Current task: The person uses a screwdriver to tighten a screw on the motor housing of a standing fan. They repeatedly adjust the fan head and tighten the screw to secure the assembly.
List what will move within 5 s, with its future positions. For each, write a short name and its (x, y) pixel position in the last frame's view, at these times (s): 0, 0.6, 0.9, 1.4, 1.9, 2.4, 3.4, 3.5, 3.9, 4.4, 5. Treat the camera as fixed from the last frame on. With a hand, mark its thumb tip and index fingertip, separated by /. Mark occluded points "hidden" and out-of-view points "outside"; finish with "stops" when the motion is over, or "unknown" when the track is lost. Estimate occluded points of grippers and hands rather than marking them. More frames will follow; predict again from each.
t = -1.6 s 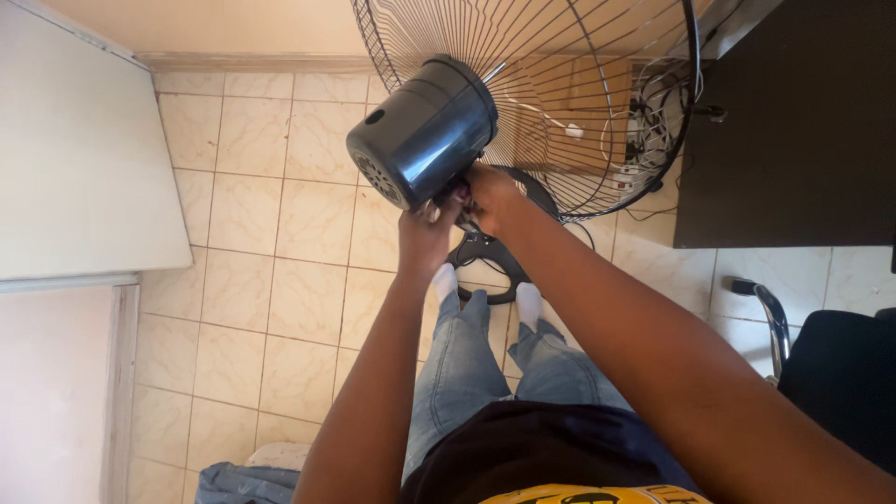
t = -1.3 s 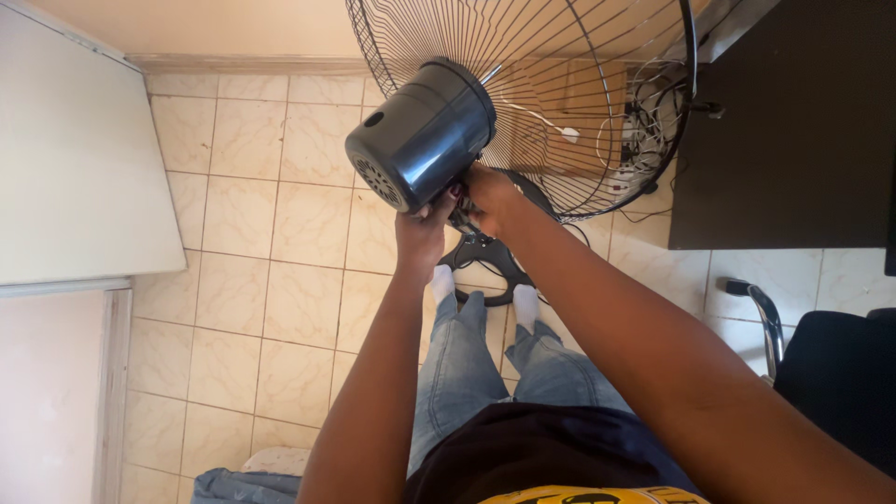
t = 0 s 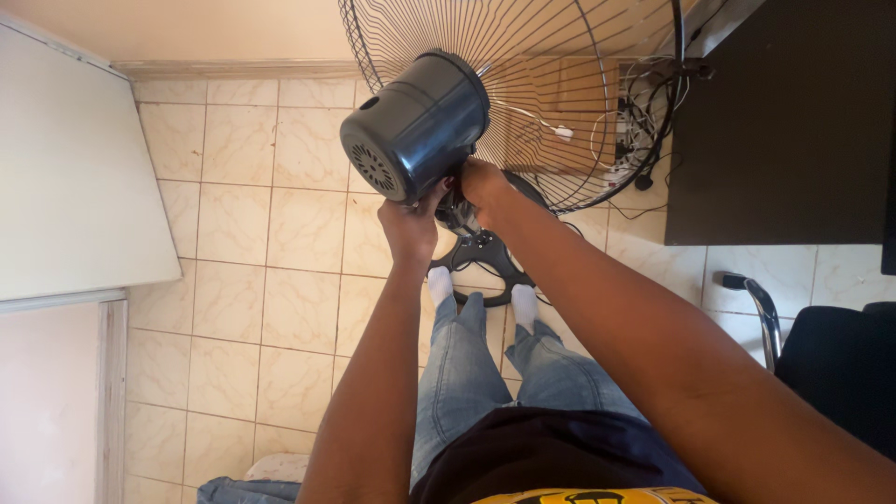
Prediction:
left hand: (445, 182)/(434, 177) (449, 180)/(430, 179) (450, 180)/(431, 177) (450, 181)/(432, 176) (454, 179)/(434, 177) (453, 181)/(433, 178) (454, 178)/(433, 177) (454, 179)/(433, 177) (443, 191)/(436, 187) (441, 208)/(437, 183) (437, 209)/(431, 189)

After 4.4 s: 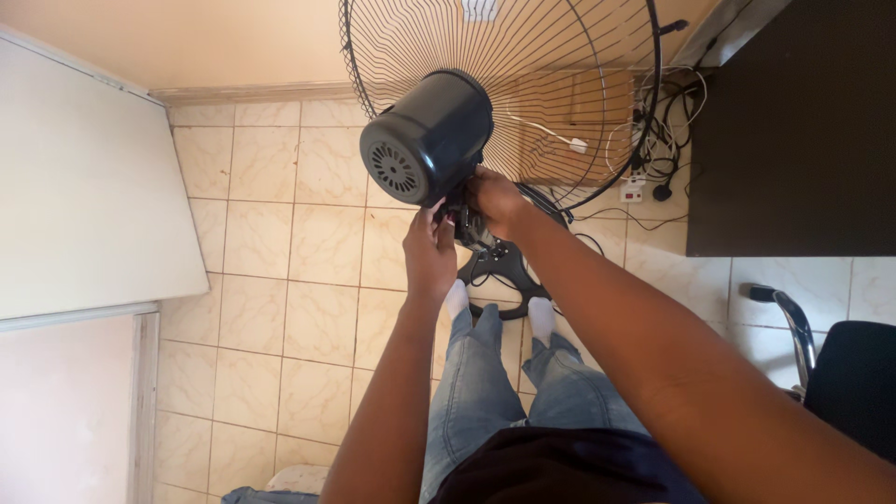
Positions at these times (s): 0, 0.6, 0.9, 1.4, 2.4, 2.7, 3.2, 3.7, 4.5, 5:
black standing fan with rear wire grille: (438, 133) (436, 137) (433, 141) (429, 143) (445, 139) (448, 140) (437, 140) (444, 138) (462, 138) (467, 129)
left hand: (448, 222)/(444, 198) (444, 223)/(437, 204) (441, 223)/(435, 203) (442, 235)/(431, 209) (458, 223)/(453, 214) (460, 222)/(454, 219) (464, 233)/(457, 235) (459, 243)/(455, 222) (396, 226)/(454, 197) (435, 229)/(456, 237)
right hand: (466, 180)/(449, 173) (465, 197)/(446, 181) (461, 195)/(444, 182) (437, 208)/(435, 179) (447, 208)/(444, 189) (448, 207)/(443, 193) (449, 207)/(449, 196) (455, 208)/(454, 199) (462, 193)/(461, 188) (465, 198)/(470, 188)

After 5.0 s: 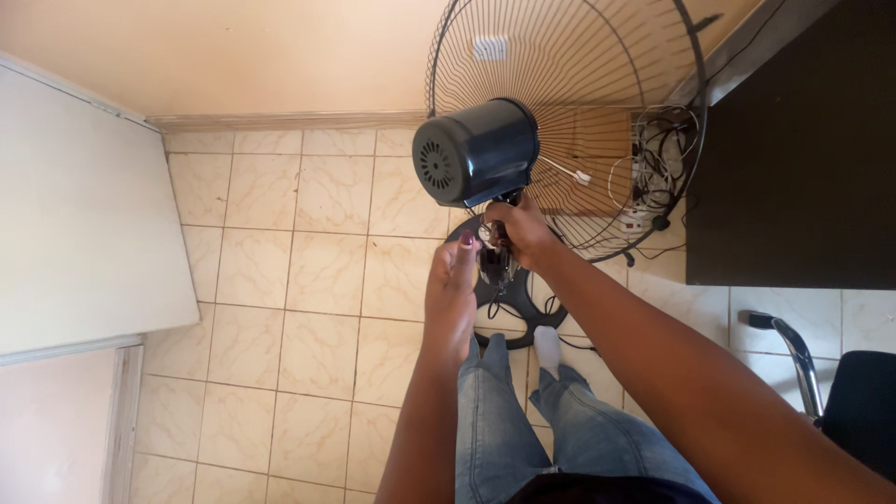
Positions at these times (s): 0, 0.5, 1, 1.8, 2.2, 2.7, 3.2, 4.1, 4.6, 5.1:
black standing fan with rear wire grille: (490, 148) (488, 150) (486, 154) (459, 164) (467, 163) (455, 170) (464, 166) (464, 171) (465, 176) (468, 185)
left hand: (465, 240)/(481, 250) (493, 213)/(475, 224) (511, 208)/(506, 199) (490, 213)/(494, 202) (447, 196)/(385, 175) (445, 189)/(382, 178) (459, 189)/(390, 170) (458, 200)/(385, 182) (465, 211)/(390, 193) (473, 222)/(395, 198)
right hand: (487, 214)/(491, 204) (485, 211)/(489, 193) (486, 207)/(489, 201) (476, 210)/(483, 195) (473, 223)/(484, 199) (478, 226)/(482, 203) (518, 218)/(508, 206) (546, 252)/(543, 271) (540, 262)/(548, 249) (548, 255)/(548, 247)

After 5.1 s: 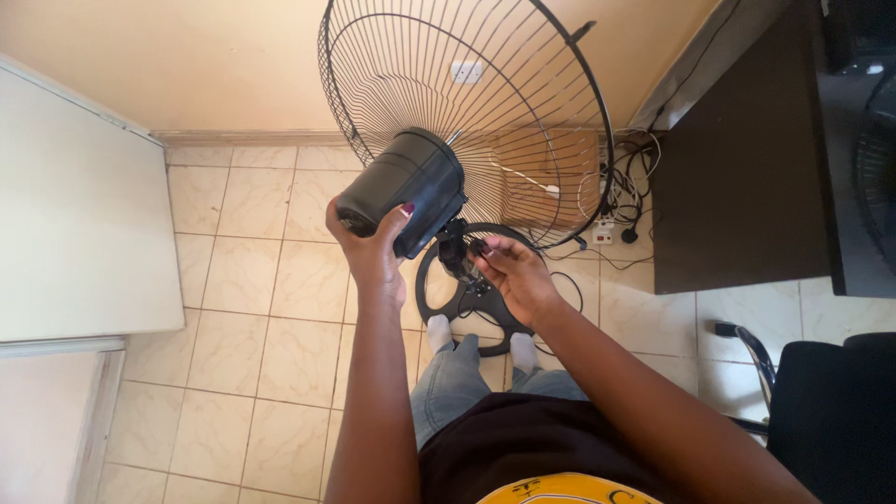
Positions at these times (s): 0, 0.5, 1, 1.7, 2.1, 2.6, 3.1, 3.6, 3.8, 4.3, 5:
right hand: (490, 252)/(490, 245) (484, 248)/(480, 245) (474, 245)/(470, 246) (471, 246)/(467, 239) (463, 248)/(458, 234) (455, 257)/(459, 235) (458, 252)/(460, 231) (458, 258)/(459, 236) (460, 263)/(462, 233) (457, 261)/(459, 236) (466, 260)/(468, 231)

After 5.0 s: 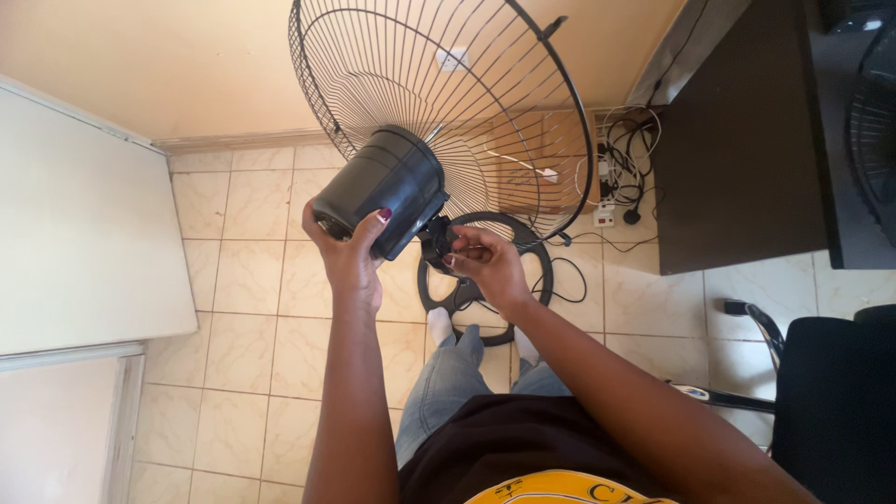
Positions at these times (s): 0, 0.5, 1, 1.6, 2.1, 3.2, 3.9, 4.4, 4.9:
black standing fan with rear wire grille: (388, 186) (390, 188) (393, 178) (392, 171) (396, 154) (397, 149) (386, 156) stops
small metal screw: hidden (473, 232) (573, 184) (599, 202) (624, 223) outside hidden hidden hidden
left hand: (383, 218)/(319, 196) (383, 217)/(318, 196) (387, 206)/(316, 188) (387, 201)/(319, 184) (392, 181)/(325, 165) (386, 175)/(320, 159) (376, 184)/(312, 166) stops
right hand: (451, 259)/(453, 230) (482, 252)/(475, 226) (587, 191)/(582, 166) (614, 202)/(607, 180) (632, 243)/(631, 219) (869, 185)/(869, 168) outside (895, 195)/outside outside

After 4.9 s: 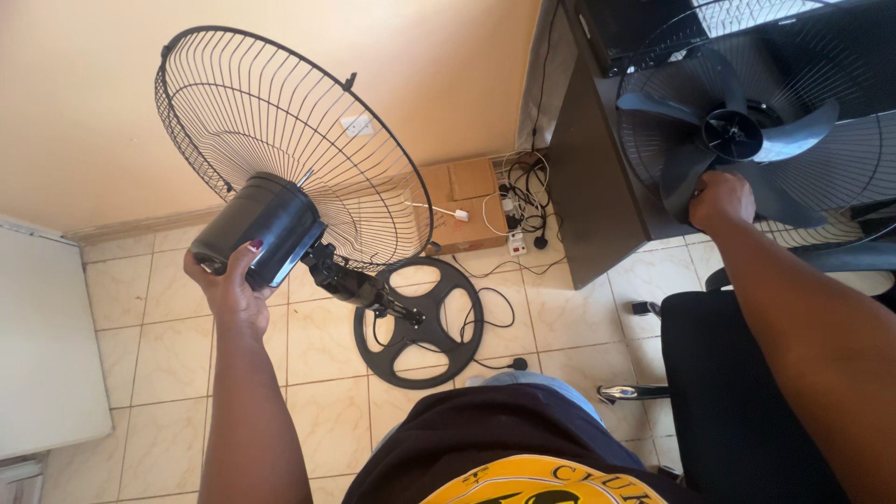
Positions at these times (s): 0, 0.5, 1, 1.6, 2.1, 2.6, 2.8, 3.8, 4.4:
black standing fan with rear wire grille: (266, 223) (272, 223) (266, 231) (270, 231) (272, 233) (285, 238) (283, 241) (274, 247) (275, 256)
metal bolt with black knob: (697, 189) (723, 151) (480, 228) (340, 280) (363, 301) (401, 296) (426, 249) (363, 218) (352, 219)
left hand: (255, 247)/(198, 242) (258, 248)/(196, 244) (258, 254)/(199, 248) (269, 253)/(213, 247) (259, 256)/(217, 251) (261, 267)/(239, 263) (259, 266)/(241, 266) (262, 274)/(255, 273) (257, 272)/(265, 276)
right hand: (698, 195)/(697, 186) (720, 157)/(722, 153) (497, 211)/(493, 202) (389, 257)/(377, 261) (406, 280)/(391, 282) (413, 264)/(418, 270) (410, 256)/(445, 229) (354, 222)/(385, 198) (346, 215)/(370, 197)

